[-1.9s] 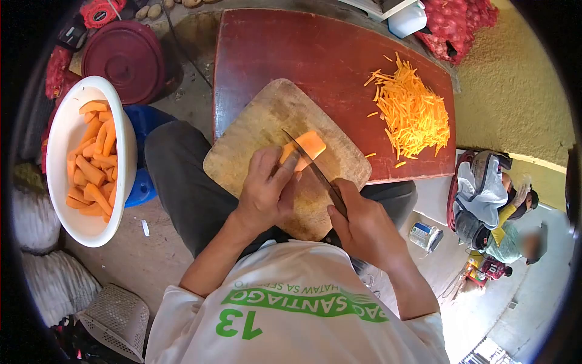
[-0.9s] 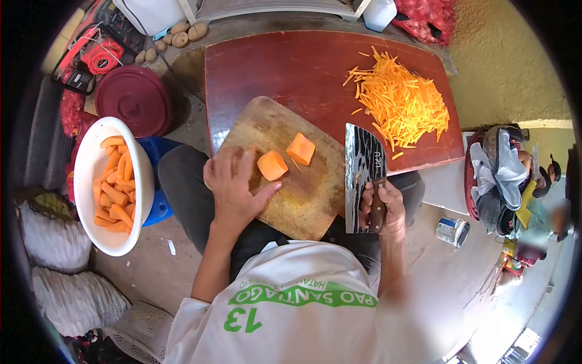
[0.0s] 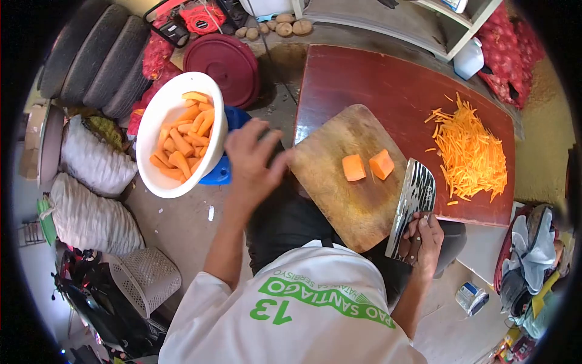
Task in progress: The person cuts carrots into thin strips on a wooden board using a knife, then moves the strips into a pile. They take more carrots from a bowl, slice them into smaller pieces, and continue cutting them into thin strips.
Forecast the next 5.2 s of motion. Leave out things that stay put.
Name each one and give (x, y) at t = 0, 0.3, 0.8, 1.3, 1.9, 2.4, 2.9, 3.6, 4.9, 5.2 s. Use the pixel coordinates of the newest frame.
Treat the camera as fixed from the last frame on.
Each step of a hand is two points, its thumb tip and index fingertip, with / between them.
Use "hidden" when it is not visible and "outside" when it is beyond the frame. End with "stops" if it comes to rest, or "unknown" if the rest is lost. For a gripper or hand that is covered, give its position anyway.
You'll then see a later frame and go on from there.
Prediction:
cleaver knife with wooden handle: (412, 202) (411, 201) (409, 199) (409, 199) (413, 207) (392, 207) (414, 206) (410, 202) (384, 204) (385, 205)
thick peeled carrot chunk: (382, 164) (382, 164) (382, 164) (382, 164) (382, 164) (382, 164) (382, 164) (401, 118) (401, 108) (401, 108)
peeled carrot piece: hidden hidden hidden hidden (165, 137) (299, 157) (336, 156) (324, 167) (368, 183) (369, 183)
left hand: (289, 156)/(278, 134) (193, 134)/(186, 120) (186, 159)/(176, 153) (189, 149)/(174, 154) (162, 147)/(155, 147) (292, 178)/(285, 161) (353, 196)/(356, 156) (395, 126)/(402, 106) (362, 202)/(368, 189) (361, 203)/(369, 190)
right hand: (423, 218)/(414, 215) (421, 215)/(412, 215) (420, 213)/(412, 214) (419, 213)/(411, 214) (416, 223)/(413, 220) (397, 245)/(405, 225) (406, 231)/(417, 215) (402, 229)/(411, 214) (383, 242)/(395, 219) (385, 242)/(396, 219)

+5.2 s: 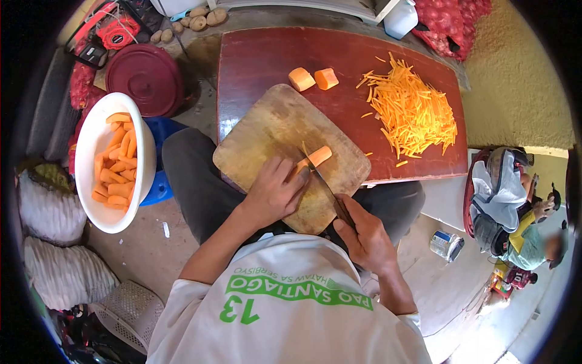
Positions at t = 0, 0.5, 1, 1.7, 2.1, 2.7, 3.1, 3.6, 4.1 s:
cleaver knife with wooden handle: (326, 185) (318, 176) (356, 166) (384, 184) (376, 175) (329, 170) (333, 173) (338, 172) (333, 182)
peeled carrot piece: (304, 165) (301, 161) hidden hidden (314, 96) stops
thin peeled carrot piece: hidden (319, 152) (334, 168) (356, 116) (345, 96) stops
peeled carrot piece: hidden hidden hidden hidden hidden hidden hidden (199, 148) (321, 168)
left hand: (301, 187)/(305, 173) (299, 177)/(301, 164) (314, 183)/(312, 158) (342, 122)/(353, 113) (287, 132)/(287, 124) (120, 165)/(117, 151) (109, 165)/(107, 156) (193, 173)/(181, 160) (302, 187)/(299, 164)
right hand: (335, 223)/(341, 197) (326, 207)/(333, 188) (356, 197)/(359, 185) (379, 208)/(376, 205) (373, 207)/(371, 206) (335, 197)/(338, 201) (337, 202)/(339, 205) (340, 200)/(340, 197) (337, 222)/(345, 197)

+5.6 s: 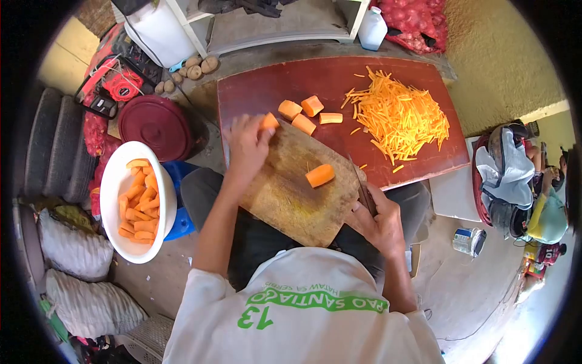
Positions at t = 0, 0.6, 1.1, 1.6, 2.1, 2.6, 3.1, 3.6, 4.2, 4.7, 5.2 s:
cleaver knife with wooden handle: (361, 184) (356, 186) (354, 189) (328, 198) (330, 200) (331, 198) (338, 197) (315, 202) (304, 198) (308, 206) (309, 197)
peeled carrot piece: (320, 175) (320, 175) (329, 134) (323, 132) stops
tapered peeled carrot piece: (268, 122) (273, 105) stops
peeled carrot piece: hidden hidden hidden hidden hidden (120, 195) (282, 183) (301, 198) (300, 200) (291, 198) (301, 211)
left hand: (270, 131)/(265, 119) (306, 155)/(302, 135) (317, 148)/(327, 132) (159, 188)/(148, 181) (129, 204)/(121, 200) (146, 177)/(142, 168) (284, 192)/(277, 169) (303, 213)/(293, 198) (302, 215)/(290, 197) (312, 224)/(298, 187) (315, 216)/(295, 179)
right hand: (354, 207)/(361, 185) (358, 213)/(366, 192) (357, 214)/(363, 194) (338, 230)/(338, 203) (342, 238)/(339, 206) (344, 234)/(340, 204) (346, 234)/(350, 205) (328, 236)/(328, 206) (320, 235)/(322, 207) (317, 233)/(319, 209) (324, 219)/(322, 201)

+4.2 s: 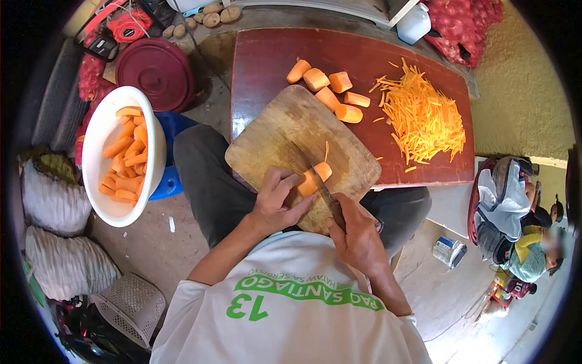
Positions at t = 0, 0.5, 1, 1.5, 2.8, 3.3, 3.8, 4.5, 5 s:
cleaver knife with wooden handle: (318, 182) (321, 192) (323, 181) (397, 168) (356, 171) (353, 182) (368, 174) (339, 185) (327, 173)
peeled carrot piece: (310, 182) (304, 179) (311, 195) hidden (361, 126) stops
short peeled carrot piece: (323, 170) (322, 171) (335, 178) (341, 178) (376, 130) stops
peeled carrot piece: hidden hidden hidden hidden hidden hidden (190, 135) (314, 167) (313, 168)
left hand: (310, 198)/(302, 177) (323, 213)/(318, 170) (325, 203)/(314, 159) (340, 204)/(348, 181) (121, 143)/(119, 133) (109, 149)/(108, 146) (189, 162)/(178, 147) (312, 188)/(304, 163) (314, 187)/(303, 166)
right hand: (328, 225)/(336, 196) (325, 223)/(333, 197) (334, 208)/(336, 188) (394, 193)/(395, 189) (357, 207)/(360, 195) (353, 219)/(359, 200) (367, 199)/(371, 187) (344, 225)/(351, 201) (332, 208)/(340, 188)

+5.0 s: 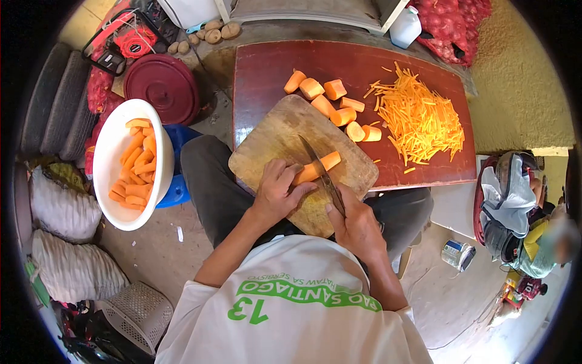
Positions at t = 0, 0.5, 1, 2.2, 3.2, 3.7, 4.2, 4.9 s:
cleaver knife with wooden handle: (323, 175) (324, 183) (321, 174) (408, 175) (354, 172) (348, 174) (350, 177) (357, 182)
peeled carrot piece: (310, 171) (310, 173) (309, 176) hidden (309, 155) (312, 172) (309, 170) (305, 159)
peeled carrot piece: (331, 160) (343, 166) (343, 166) (372, 157) (369, 145) stops
left hand: (312, 190)/(300, 170) (327, 200)/(316, 151) (325, 188)/(309, 143) (351, 172)/(371, 159) (310, 166)/(311, 143) (305, 184)/(312, 162) (310, 180)/(308, 155) (301, 169)/(310, 149)
right hand: (329, 209)/(336, 189) (326, 209)/(333, 193) (325, 197)/(334, 185) (417, 189)/(407, 183) (358, 211)/(361, 197) (350, 209)/(354, 182) (352, 214)/(361, 182) (361, 210)/(372, 181)

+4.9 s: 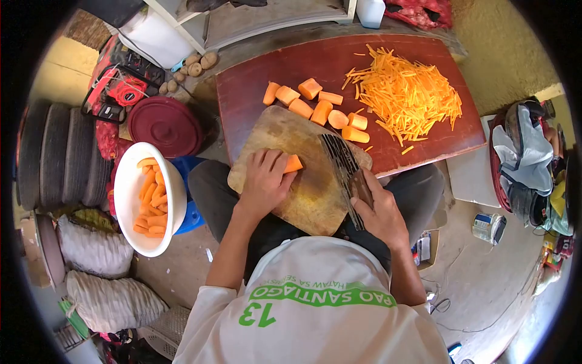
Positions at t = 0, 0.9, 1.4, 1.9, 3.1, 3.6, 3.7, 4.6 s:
cleaver knife with wooden handle: (346, 175) (324, 180) (322, 182) (316, 184) (314, 178) (312, 179) stops
left hand: (291, 174)/(292, 153) (297, 176)/(292, 161) (292, 178)/(294, 162) (292, 187)/(297, 169) (297, 178)/(294, 164) stops
right hand: (355, 202)/(362, 169) (336, 213)/(339, 173) (334, 218)/(337, 179) (338, 227)/(335, 190) (338, 217)/(331, 181) (336, 218)/(330, 184) (335, 218)/(329, 184) (332, 213)/(323, 179)

